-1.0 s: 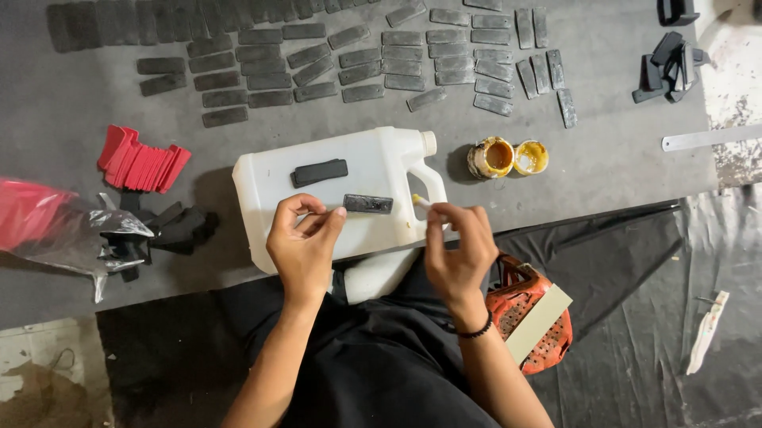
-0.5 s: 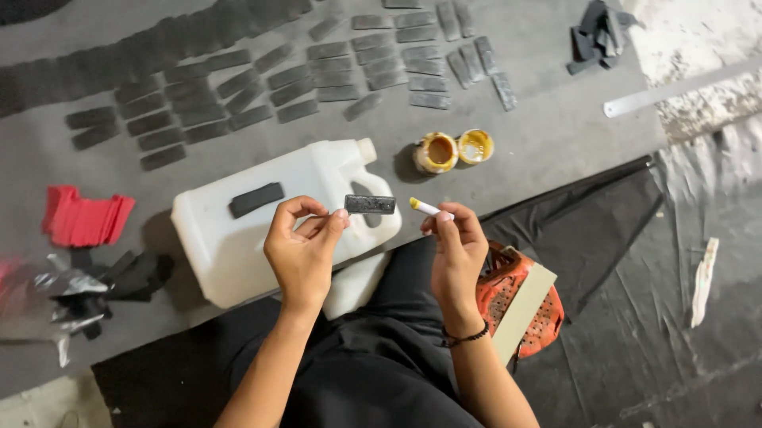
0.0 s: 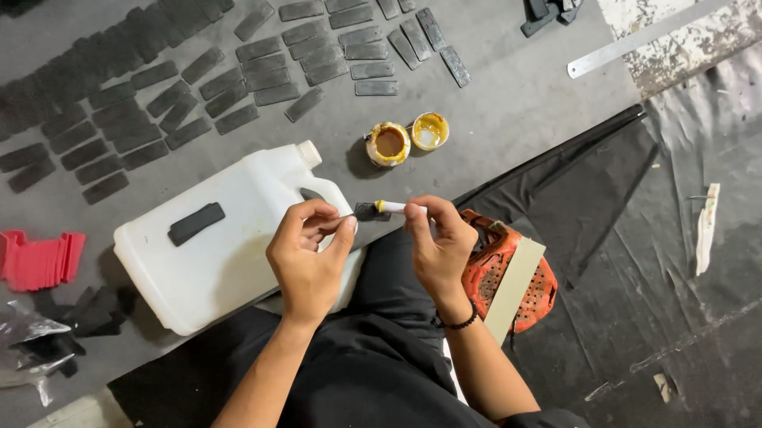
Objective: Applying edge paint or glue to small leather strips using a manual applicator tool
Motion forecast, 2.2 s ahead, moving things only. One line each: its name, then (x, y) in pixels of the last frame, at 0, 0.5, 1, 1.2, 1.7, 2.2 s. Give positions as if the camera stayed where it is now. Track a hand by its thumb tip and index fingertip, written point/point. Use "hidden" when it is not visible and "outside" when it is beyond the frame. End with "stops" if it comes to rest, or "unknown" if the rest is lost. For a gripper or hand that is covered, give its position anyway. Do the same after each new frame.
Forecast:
small black leather strip: (373, 213) (379, 219) (389, 202) (407, 162) (441, 76) (441, 66)
white applicator stick with yellow tip: (394, 207) (400, 214) (451, 204) (460, 199) (468, 169) (473, 153)
left hand: (349, 217)/(331, 213) (352, 224)/(332, 214) (358, 204)/(339, 199) (376, 159)/(360, 151) (426, 66)/(429, 50) (417, 53)/(432, 42)
right hand: (411, 204)/(412, 202) (415, 214)/(418, 210) (471, 202)/(466, 196) (481, 198)/(474, 192) (489, 171)/(484, 167) (492, 154)/(486, 151)

